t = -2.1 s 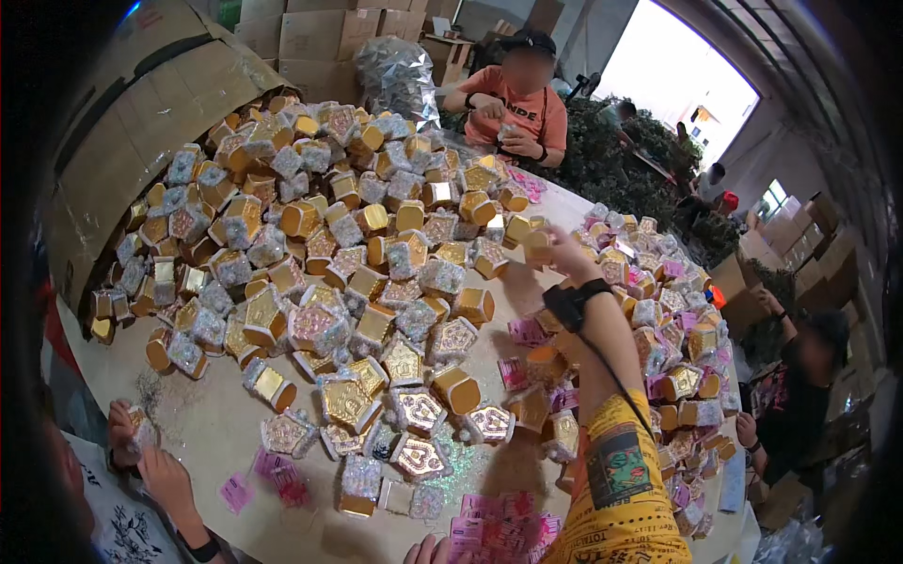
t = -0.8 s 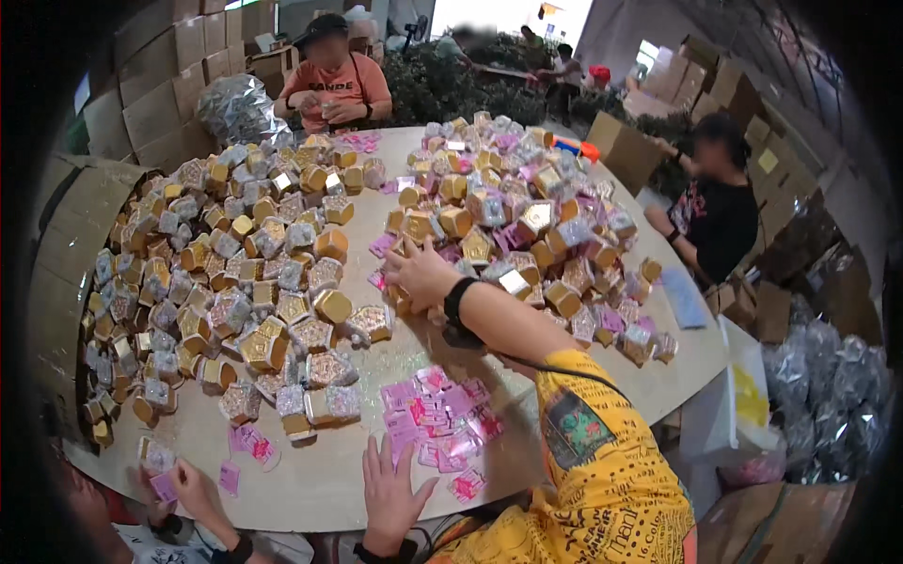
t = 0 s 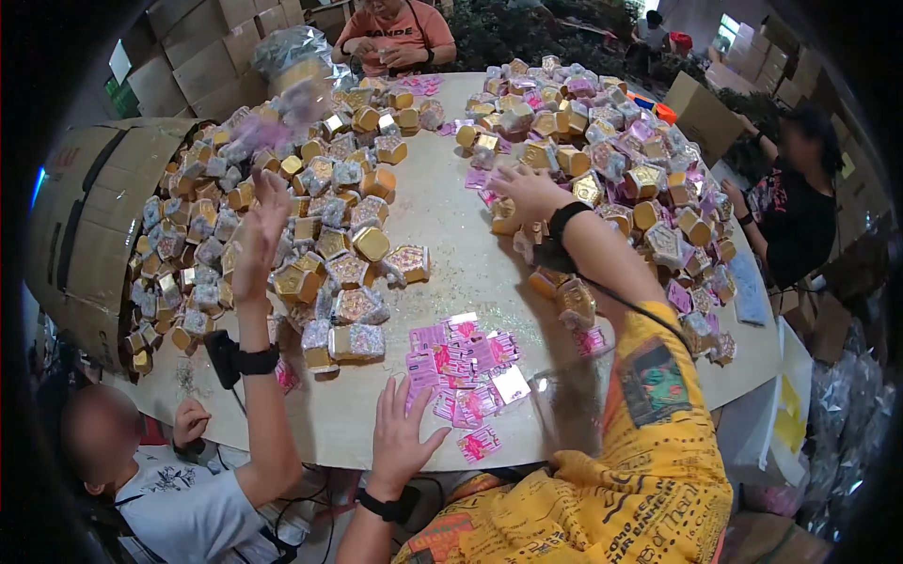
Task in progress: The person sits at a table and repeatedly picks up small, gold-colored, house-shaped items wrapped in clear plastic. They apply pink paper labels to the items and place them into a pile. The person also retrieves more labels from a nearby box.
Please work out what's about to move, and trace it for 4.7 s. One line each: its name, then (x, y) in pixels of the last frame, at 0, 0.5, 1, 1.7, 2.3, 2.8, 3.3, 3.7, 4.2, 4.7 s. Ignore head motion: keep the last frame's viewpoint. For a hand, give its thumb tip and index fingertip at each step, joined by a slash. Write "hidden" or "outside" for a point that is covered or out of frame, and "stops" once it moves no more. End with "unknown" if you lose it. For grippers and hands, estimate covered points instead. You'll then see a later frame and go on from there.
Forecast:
gold house ornament with glitter roof: (531, 243) (541, 222) stops
thin hanging string: hidden hidden hidden hidden hidden (580, 367) (582, 383) (583, 391) (572, 391) (567, 373)
left hand: (444, 431)/(428, 391) (440, 427)/(424, 387) (440, 426)/(423, 388) (423, 426)/(408, 385) (472, 436)/(491, 369) (510, 387)/(506, 352) (575, 390)/(568, 388) (584, 394)/(579, 393) (573, 388)/(565, 386) (534, 385)/(521, 365)
right hand: (509, 228)/(493, 186) (564, 258)/(552, 232) (591, 398)/(577, 369) (577, 383)/(576, 372) (597, 392)/(587, 366) (596, 381)/(579, 359) (598, 396)/(584, 372) (583, 402)/(582, 400) (582, 396)/(584, 390) (586, 380)/(588, 376)

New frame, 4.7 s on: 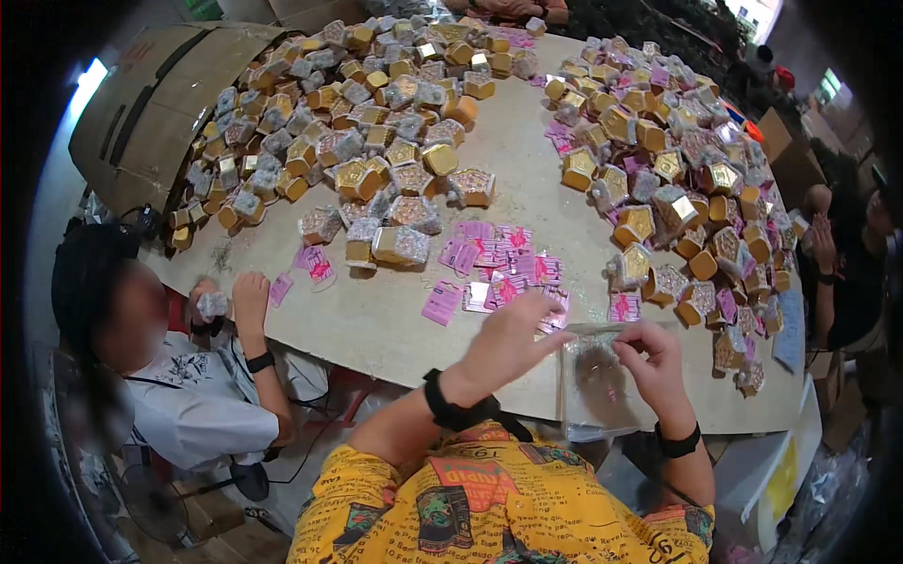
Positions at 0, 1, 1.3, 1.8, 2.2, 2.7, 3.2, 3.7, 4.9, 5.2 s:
gold house ornament with glitter roof: (401, 247) (401, 247) (401, 247) (401, 247) (401, 247) (401, 247) (401, 247) (401, 247) (450, 254) (457, 257)
pink paper tag: (442, 302) (457, 298) (431, 305) (390, 317) stops
pink paper tag: hidden hidden hidden hidden (488, 276) (506, 294) (515, 269) (499, 287) (507, 245) (503, 245)
thin hanging string: (600, 334) (528, 313) (536, 318) (508, 275) (503, 261) (513, 269) (513, 277) (500, 291) (500, 261) (492, 268)
left hand: (564, 335)/(557, 312) (454, 293)/(463, 277) (448, 299)/(433, 281) (481, 262)/(475, 263) (484, 265)/(488, 260) (495, 287)/(502, 275) (498, 290)/(506, 277) (492, 296)/(488, 290) (446, 277)/(442, 233) (458, 279)/(453, 234)
right hand: (616, 348)/(619, 344) (535, 317)/(537, 313) (542, 317)/(544, 320) (514, 278)/(516, 273) (512, 263)/(514, 261) (521, 259)/(518, 259) (519, 282)/(515, 281) (511, 297)/(508, 289) (512, 266)/(508, 260) (502, 278)/(502, 271)

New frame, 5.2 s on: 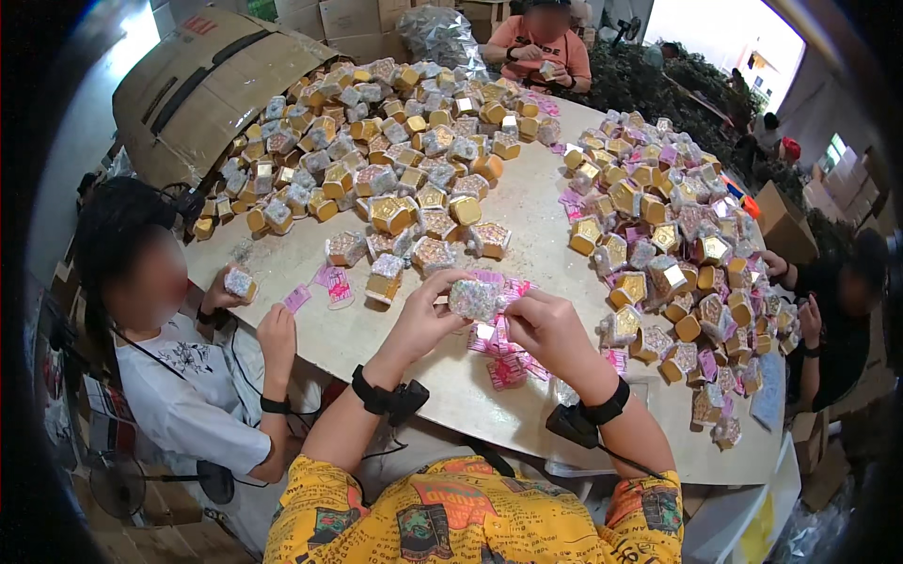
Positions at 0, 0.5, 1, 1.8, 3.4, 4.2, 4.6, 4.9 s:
gold house ornament with glitter roof: (473, 299) (476, 300) (479, 303) (496, 319) hidden hidden hidden hidden
pink paper tag: (516, 293) (515, 295) (518, 298) (529, 343) hidden hidden hidden hidden
pink paper tag: hidden hidden hidden hidden (499, 321) (543, 322) (546, 320) (545, 333)
thin hanging string: (504, 312) (504, 313) (506, 315) (519, 329) hidden hidden hidden hidden
thin hanging string: hidden hidden hidden hidden (561, 382) (550, 354) (549, 352) (552, 332)
left hand: (471, 318)/(472, 278) (467, 316)/(474, 278) (467, 318)/(478, 281) (485, 340)/(492, 296) (496, 333)/(500, 307) (535, 320)/(541, 322) (534, 321)/(541, 326) (536, 320)/(539, 304)
right hand: (511, 321)/(512, 316) (512, 323)/(514, 319) (512, 324)/(517, 320) (519, 323)/(525, 330) (566, 387)/(567, 380) (559, 357)/(559, 350) (561, 356)/(562, 350) (560, 338)/(560, 337)

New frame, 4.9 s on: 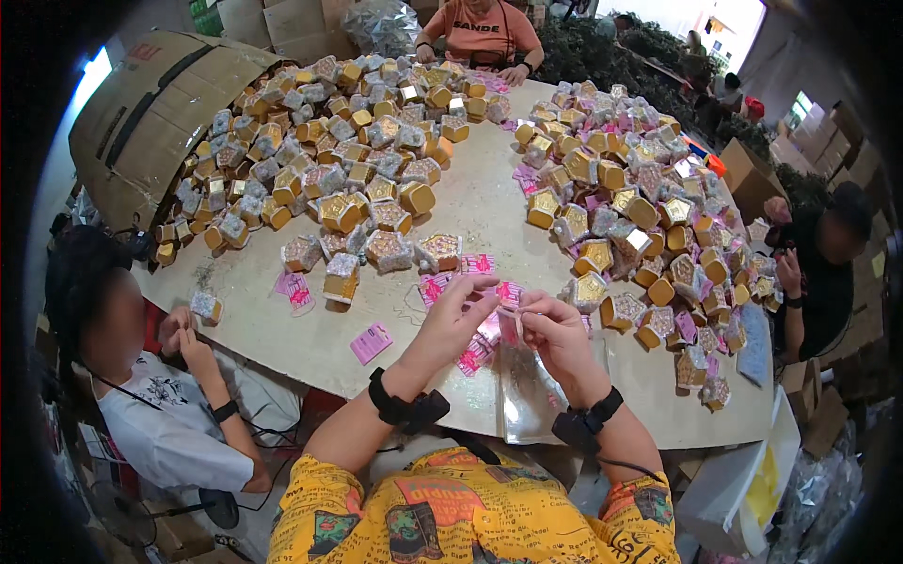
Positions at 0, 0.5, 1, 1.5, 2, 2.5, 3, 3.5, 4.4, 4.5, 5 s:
gold house ornament with glitter roof: (439, 252) (439, 252) (439, 252) (439, 252) (439, 252) (439, 252) (476, 229) (477, 268) (478, 273) (478, 273) (485, 277)
pink paper tag: (508, 313) (501, 331) (492, 327) (505, 334) (504, 326) (535, 310) (522, 304) (508, 298) stops
thin hanging string: (515, 312) (510, 312) (493, 350) (506, 351) (503, 339) (525, 325) (535, 304) (514, 293) (506, 293) stops
left hand: (497, 301)/(498, 284) (501, 317)/(498, 312) (491, 351)/(498, 334) (492, 354)/(503, 341) (497, 341)/(493, 337) (490, 296)/(487, 283) (479, 225)/(472, 219) (457, 244)/(477, 251) (455, 253)/(482, 258) stops
right hand: (524, 317)/(523, 315) (519, 320)/(514, 316) (501, 347)/(498, 354) (502, 356)/(502, 358) (512, 348)/(509, 337) (530, 334)/(531, 331) (541, 311)/(542, 306) (520, 301)/(522, 297) (506, 304)/(516, 299) stops

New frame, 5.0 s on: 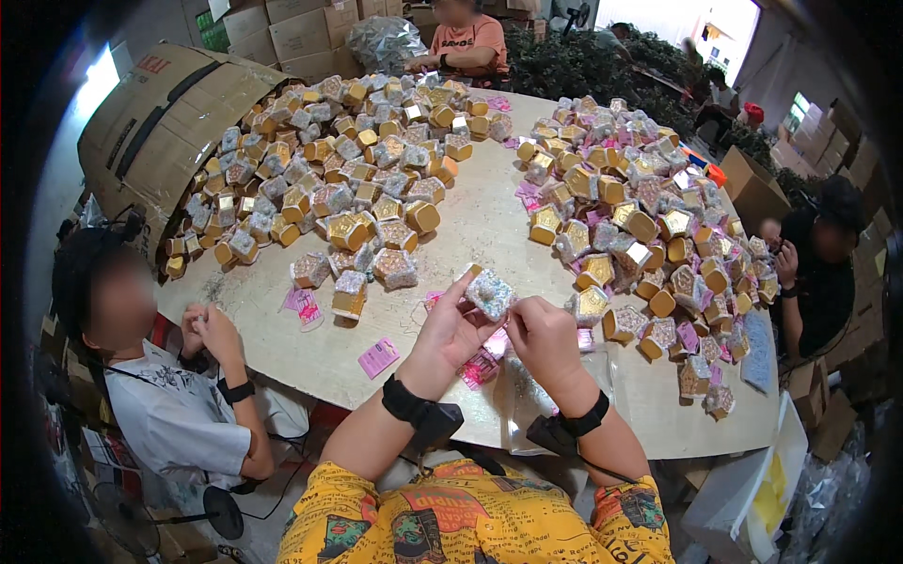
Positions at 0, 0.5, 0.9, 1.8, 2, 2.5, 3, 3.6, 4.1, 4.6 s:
gold house ornament with glitter roof: (488, 293) (488, 298) (495, 305) (496, 309) (501, 310) (508, 313) (603, 228) hidden hidden hidden
pink paper tag: (512, 315) (515, 317) (508, 341) (507, 344) (508, 349) hidden hidden hidden hidden hidden
pink paper tag: hidden hidden hidden hidden hidden hidden hidden (485, 334) (498, 347) (538, 353)
thin hanging string: (508, 312) (506, 327) (506, 325) (507, 327) (515, 332) (523, 336) hidden hidden hidden hidden
thin hanging string: hidden hidden hidden hidden hidden hidden hidden (531, 380) (552, 368) (559, 365)
left hand: (466, 272)/(486, 278) (464, 275)/(485, 273) (467, 281)/(485, 284) (465, 286)/(484, 289) (476, 288)/(493, 290) (485, 290)/(501, 292) (487, 289)/(495, 301) (482, 340)/(477, 338) (504, 336)/(503, 332) (529, 357)/(528, 352)
right hand: (511, 319)/(517, 316) (509, 327)/(517, 330) (507, 323)/(514, 329) (512, 323)/(510, 331) (521, 327)/(519, 329) (529, 332)/(530, 333) (632, 242)/(629, 242) (531, 389)/(535, 380) (556, 367)/(556, 371) (565, 363)/(560, 367)

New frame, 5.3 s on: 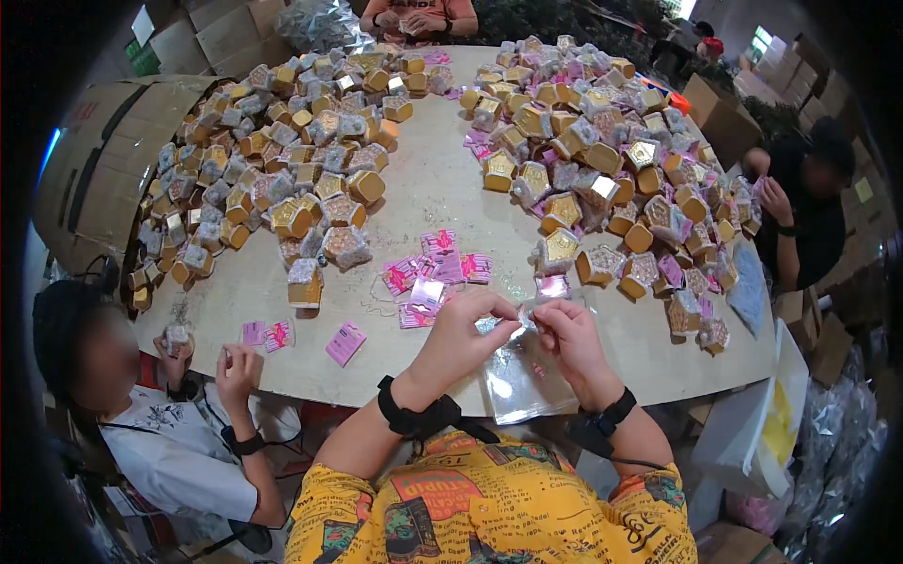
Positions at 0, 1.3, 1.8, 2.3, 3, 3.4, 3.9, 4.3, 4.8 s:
gold house ornament with glitter roof: (305, 283) (305, 283) (305, 283) (305, 283) (305, 269) (382, 279) (397, 281) (398, 286) (406, 283)
pink paper tag: (518, 326) (494, 325) (512, 341) (499, 299) (485, 283) (421, 271) (431, 278) stops
thin hanging string: (528, 316) (497, 303) (516, 314) (486, 320) (483, 305) (420, 281) (428, 276) (427, 276) (437, 276)
left hand: (513, 329)/(510, 317) (482, 305)/(484, 301) (492, 324)/(498, 311) (481, 327)/(477, 332) (318, 284)/(299, 261) (383, 302)/(373, 258) (398, 303)/(394, 259) (399, 306)/(394, 263) (401, 311)/(400, 266)
right hand: (538, 307)/(535, 316) (509, 305)/(501, 297) (516, 318)/(515, 320) (500, 331)/(490, 322) (493, 314)/(487, 304) (436, 291)/(433, 281) (442, 289)/(442, 282) stops

